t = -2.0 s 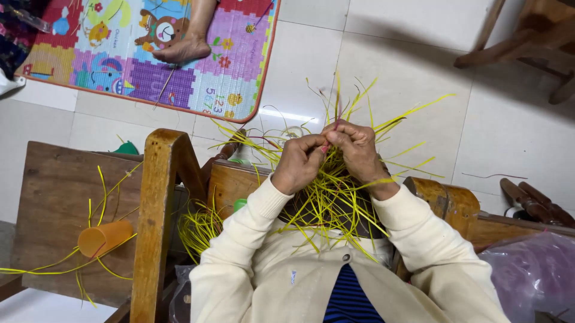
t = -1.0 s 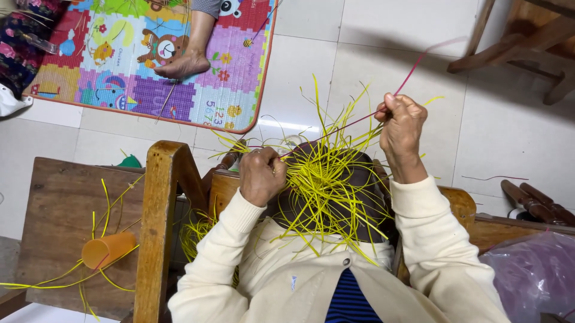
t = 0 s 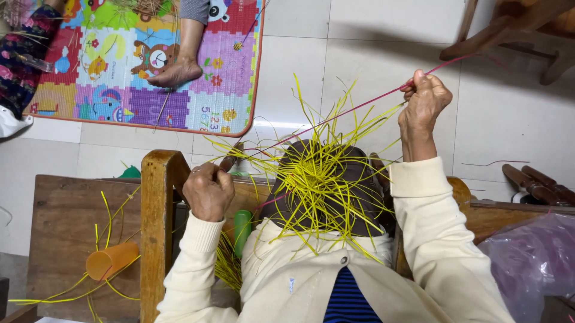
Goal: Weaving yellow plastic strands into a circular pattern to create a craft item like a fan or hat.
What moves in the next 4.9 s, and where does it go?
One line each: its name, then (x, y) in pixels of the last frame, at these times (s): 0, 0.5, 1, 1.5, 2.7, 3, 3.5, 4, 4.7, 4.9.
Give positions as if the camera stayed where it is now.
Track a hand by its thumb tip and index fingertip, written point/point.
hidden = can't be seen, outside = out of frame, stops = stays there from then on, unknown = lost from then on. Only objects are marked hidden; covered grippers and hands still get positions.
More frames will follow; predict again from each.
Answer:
long pink plastic strand: (319, 124) (313, 122) (276, 188) (269, 223) (296, 225) (289, 217) (293, 219) (299, 222) (302, 228) (302, 229)
left hand: (221, 173)/(219, 174) (157, 190)/(153, 191) (273, 209)/(275, 204) (199, 213)/(203, 209) (290, 230)/(291, 231) (282, 227)/(281, 226) (290, 228)/(289, 227) (298, 228)/(296, 228) (302, 231)/(298, 229) (303, 230)/(299, 230)
right hand: (419, 71)/(413, 82) (428, 66)/(419, 82) (286, 196)/(274, 196) (347, 228)/(337, 228) unknown

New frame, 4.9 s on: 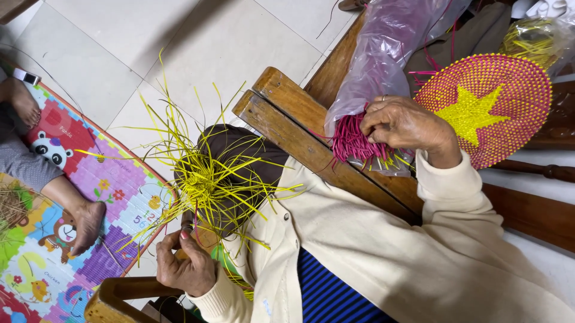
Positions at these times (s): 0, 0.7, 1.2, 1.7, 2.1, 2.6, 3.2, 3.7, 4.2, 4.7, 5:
long pink plastic strand: (179, 232) (179, 231) (175, 238) (153, 233) (134, 176) (146, 131) (158, 203) (162, 142) (146, 200) (150, 197) (149, 187)
left hand: (178, 233)/(179, 235) (177, 234)/(178, 236) (175, 239)/(176, 238) (164, 237)/(166, 210) (155, 262)/(161, 255) (137, 259)/(138, 251) (152, 218)/(161, 210) (163, 262)/(169, 257) (146, 208)/(152, 199) (151, 216)/(160, 210) (155, 230)/(165, 224)
right hand: (372, 137)/(366, 135) (364, 135)/(363, 137) (359, 129)/(362, 134) (136, 228)/(140, 231) (84, 73)/(79, 67) outside (152, 187)/(156, 190) (155, 16)/(153, 15) (138, 190)/(139, 193) (131, 173)/(138, 172) (120, 143)/(137, 137)

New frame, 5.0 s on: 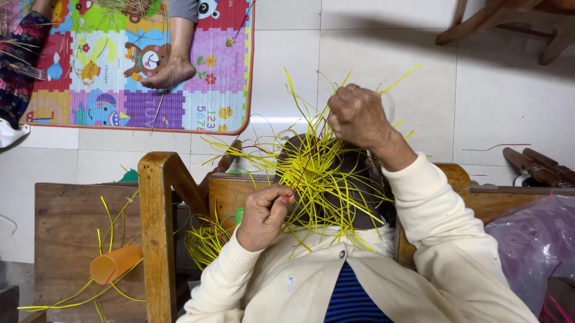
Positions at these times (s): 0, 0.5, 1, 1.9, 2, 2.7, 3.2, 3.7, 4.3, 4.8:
yellow woven strand piece: (308, 167) (308, 167) (308, 167) (308, 167) (308, 167) (308, 167) (308, 167) (290, 175) stops
long pink plastic strand: (310, 160) (313, 134) (313, 123) (315, 148) (326, 137) (302, 145) (287, 132) (300, 151) (304, 151) (305, 155)
left hand: (283, 195)/(295, 201) (197, 230)/(204, 221) (285, 145)/(290, 142) (305, 169)/(312, 168) (301, 182)/(307, 181) (291, 152)/(290, 134) (245, 163)/(250, 163) (280, 176)/(277, 174) (291, 172)/(287, 172) (287, 173)/(286, 181)
right hand: (327, 108)/(338, 115) (408, 64)/(407, 66) (321, 94)/(322, 91) (332, 88)/(333, 91) (358, 66)/(361, 69) (290, 142)/(289, 138) (339, 75)/(335, 83) (289, 169)/(289, 176) (292, 173)/(293, 178) (296, 175)/(295, 184)

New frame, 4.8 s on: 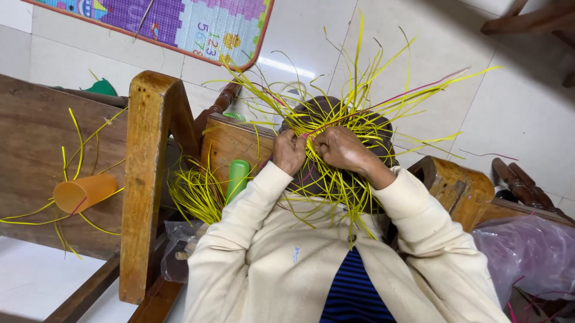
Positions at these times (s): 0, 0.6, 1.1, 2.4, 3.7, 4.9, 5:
yellow woven strand piece: (311, 140) (309, 141) (309, 139) (307, 141) (304, 126) stops
long pink plastic strand: (332, 123) (348, 105) (356, 117) (307, 134) (299, 115) (298, 97) (297, 98)
left hand: (302, 136)/(299, 144) (304, 133)/(305, 140) (300, 132)/(302, 140) (300, 132)/(299, 135) (298, 112)/(293, 114) (294, 127)/(296, 126) (296, 123)/(297, 124)
right hand: (320, 144)/(318, 154) (310, 130)/(316, 128) (314, 140)/(318, 148) (313, 137)/(313, 143) (315, 128)/(310, 128) stops

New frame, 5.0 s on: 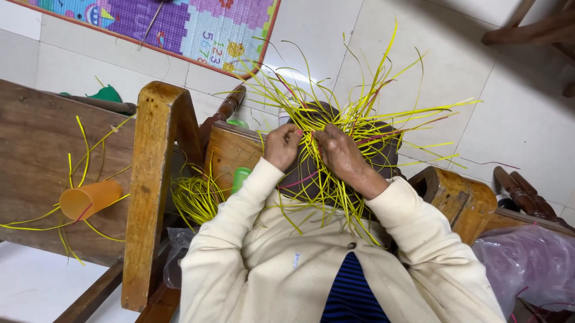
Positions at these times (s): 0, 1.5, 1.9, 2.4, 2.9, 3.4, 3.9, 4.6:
long pink plastic strand: (301, 108) (314, 136) (314, 137) (311, 132) (309, 130) (315, 134) (313, 131) (308, 129)
left hand: (299, 132)/(300, 133) (310, 138)/(312, 139) (309, 138)/(312, 141) (308, 132)/(312, 132) (305, 132)/(308, 137) (309, 131)/(313, 132) (310, 136)/(315, 136) (306, 131)/(305, 128)
right hand: (322, 137)/(314, 136) (322, 140)/(318, 132) (324, 139)/(319, 140) (320, 132)/(311, 125) (316, 140)/(310, 136) (322, 139)/(319, 140) (315, 128)/(309, 130) (317, 142)/(313, 135)

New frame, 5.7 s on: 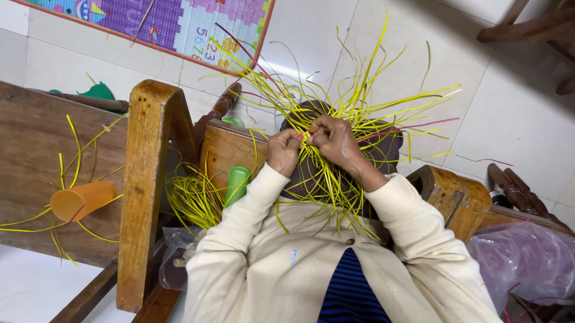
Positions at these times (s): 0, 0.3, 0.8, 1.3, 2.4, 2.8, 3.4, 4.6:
right hand: (315, 138)/(311, 133) (315, 135)/(309, 131) (309, 134)/(293, 131) (307, 132)/(299, 131) (312, 138)/(309, 141) (317, 145)/(315, 151) (313, 139)/(308, 143) (312, 141)/(308, 134)

